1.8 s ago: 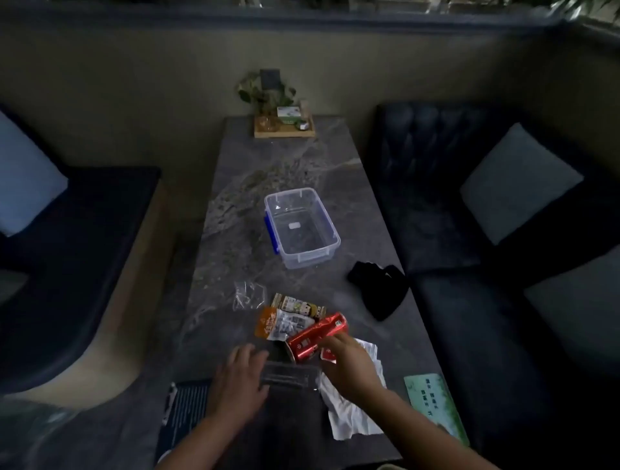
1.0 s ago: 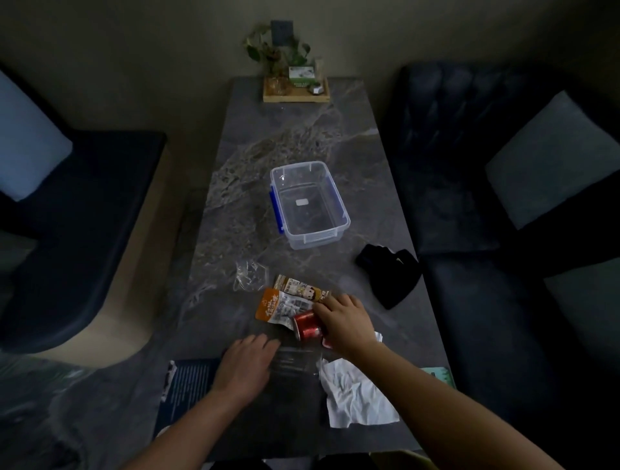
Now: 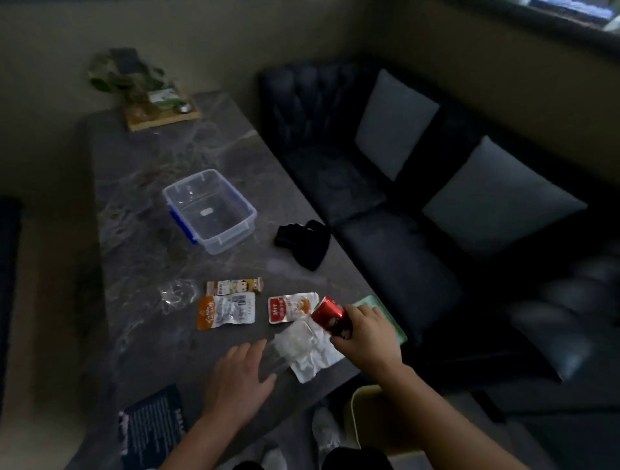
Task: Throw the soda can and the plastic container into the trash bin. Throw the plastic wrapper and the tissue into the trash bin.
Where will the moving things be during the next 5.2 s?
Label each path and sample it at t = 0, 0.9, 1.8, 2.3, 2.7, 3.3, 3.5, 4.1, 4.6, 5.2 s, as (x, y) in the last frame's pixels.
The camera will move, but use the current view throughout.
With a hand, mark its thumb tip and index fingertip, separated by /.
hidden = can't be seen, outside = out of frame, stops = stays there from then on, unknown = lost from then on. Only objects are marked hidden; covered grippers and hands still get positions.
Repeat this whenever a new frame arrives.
red soda can: (334, 319) (436, 375) (384, 397) (374, 403) (371, 396) (367, 385) stops
long clear plastic container: (288, 347) (401, 387) (364, 382) hidden hidden hidden hidden hidden hidden hidden
white tissue: (312, 351) (312, 351) (312, 351) (312, 351) (312, 351) (312, 351) (312, 351) (312, 351) (312, 351) (291, 326)
left hand: (273, 367)/(260, 332) (401, 410)/(384, 394) (368, 392)/(359, 390) (368, 394)/(362, 388) (368, 395)/(363, 387) (379, 397)/(372, 385) (388, 401)/(378, 388) (366, 463)/(345, 447) (296, 430)/(282, 417) (222, 341)/(210, 326)
right hand: (329, 329)/(337, 306) (437, 384)/(449, 368) (384, 389)/(391, 389) (377, 400)/(380, 392) (379, 396)/(379, 388) (392, 387)/(392, 374) (397, 384)/(397, 370) (395, 414)/(391, 400) (325, 383)/(328, 380) (266, 340)/(268, 317)

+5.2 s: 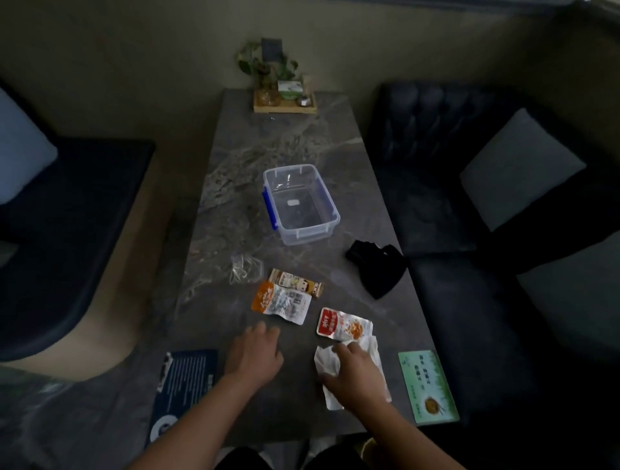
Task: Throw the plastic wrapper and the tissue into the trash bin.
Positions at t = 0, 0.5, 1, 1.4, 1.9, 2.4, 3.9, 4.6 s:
crumpled clear plastic wrapper: (245, 268) (245, 268) (257, 270) (259, 238) (302, 277) (387, 355) outside hidden
white tissue: (347, 368) (350, 373) (334, 358) (318, 285) (341, 328) (405, 411) outside outside
left hand: (280, 348)/(276, 327) (257, 283)/(262, 251) (262, 281)/(258, 249) (270, 247)/(252, 224) (315, 289)/(303, 265) (399, 371)/(388, 333) outside/(402, 468) outside
right hand: (319, 370)/(330, 347) (343, 356)/(337, 357) (336, 331)/(331, 333) (322, 264)/(323, 264) (354, 313)/(352, 312) (432, 407)/(437, 409) outside outside

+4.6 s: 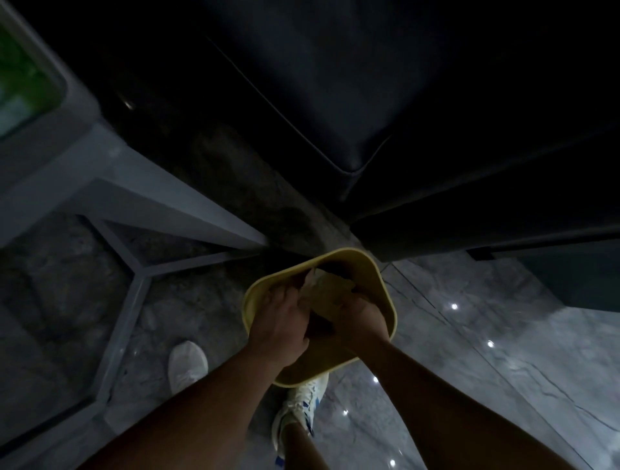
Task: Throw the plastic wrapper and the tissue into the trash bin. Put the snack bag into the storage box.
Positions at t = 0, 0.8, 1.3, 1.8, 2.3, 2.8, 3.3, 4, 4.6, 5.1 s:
left hand: (310, 333)/(305, 301) outside/(220, 395) unknown
right hand: (338, 314)/(338, 305) (311, 372)/(312, 349) unknown

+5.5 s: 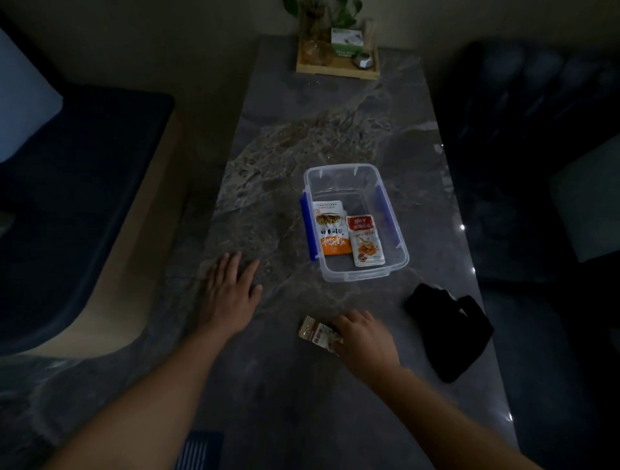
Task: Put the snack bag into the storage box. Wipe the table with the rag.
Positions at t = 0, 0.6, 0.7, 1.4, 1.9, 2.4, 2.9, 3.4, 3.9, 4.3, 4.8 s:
gold and white snack bar: (327, 338) (346, 268) (351, 243) (336, 242) stops
black rag: (451, 329) (451, 329) (451, 329) (451, 329) (439, 330) (436, 333) (417, 466) outside outside outside outside
left hand: (257, 287)/(252, 261) (257, 288)/(251, 263) (257, 288)/(251, 263) (256, 287)/(252, 263) (256, 287)/(252, 264) (253, 361)/(248, 337) (258, 457)/(260, 417) outside/(243, 431) outside/(242, 431) outside/(235, 435) outside/(234, 435)
right hand: (329, 338)/(330, 320) (347, 265)/(349, 266) (353, 244)/(354, 242) (347, 228)/(351, 225) (435, 296)/(442, 285) (442, 319)/(451, 309) (415, 465)/(435, 423) outside outside outside outside

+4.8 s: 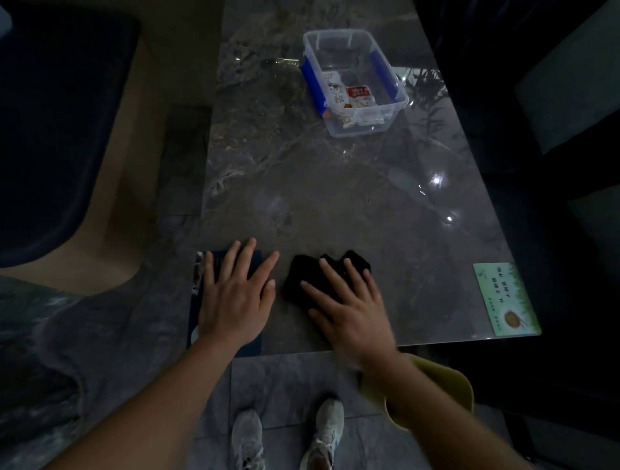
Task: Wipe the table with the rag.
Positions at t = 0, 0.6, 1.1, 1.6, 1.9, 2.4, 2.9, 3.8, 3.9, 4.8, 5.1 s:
black rag: (325, 287) (337, 217) (298, 203) (273, 214) (243, 189) (309, 231) (407, 240) (486, 233) (485, 223) (476, 200) (463, 201)
left hand: (269, 280)/(271, 252) (269, 280)/(265, 250) (259, 264)/(250, 241) (258, 266)/(250, 243) (257, 266)/(249, 243) (258, 265)/(251, 241) (260, 267)/(249, 244) (340, 216)/(326, 189) stops
right hand: (322, 299)/(317, 272) (314, 225)/(315, 205) (281, 213)/(280, 193) (275, 223)/(265, 204) (233, 202)/(226, 184) (312, 243)/(301, 222) (384, 244)/(392, 223) (464, 231)/(475, 219) (454, 223)/(466, 211) (433, 209)/(440, 191) (442, 208)/(446, 190)

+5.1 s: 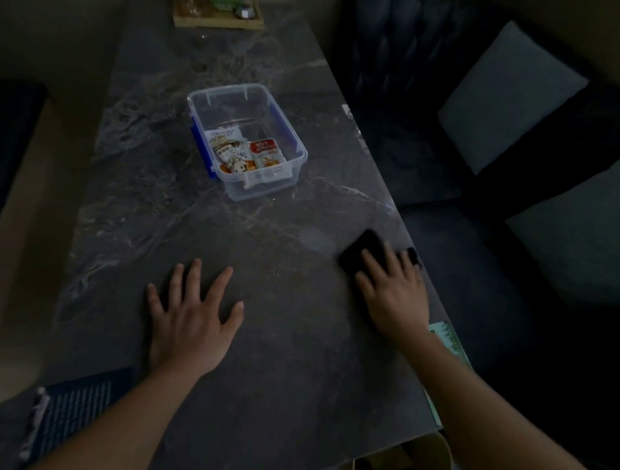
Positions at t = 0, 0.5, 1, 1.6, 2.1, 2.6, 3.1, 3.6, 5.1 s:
black rag: (376, 264) (370, 242) (349, 238) (302, 266) (311, 261) (310, 224) (268, 344) (324, 335) (360, 219)
left hand: (238, 301)/(223, 268) (239, 302)/(224, 269) (239, 302)/(224, 270) (238, 305)/(223, 273) (238, 305)/(223, 273) (238, 305)/(222, 272) (217, 291)/(219, 273) (210, 306)/(212, 279) (276, 261)/(262, 231)
right hand: (359, 271)/(364, 246) (341, 250)/(349, 229) (322, 242)/(330, 221) (280, 290)/(277, 261) (304, 270)/(301, 245) (297, 236)/(294, 215) (227, 384)/(235, 344) (305, 354)/(309, 321) (337, 225)/(343, 207)

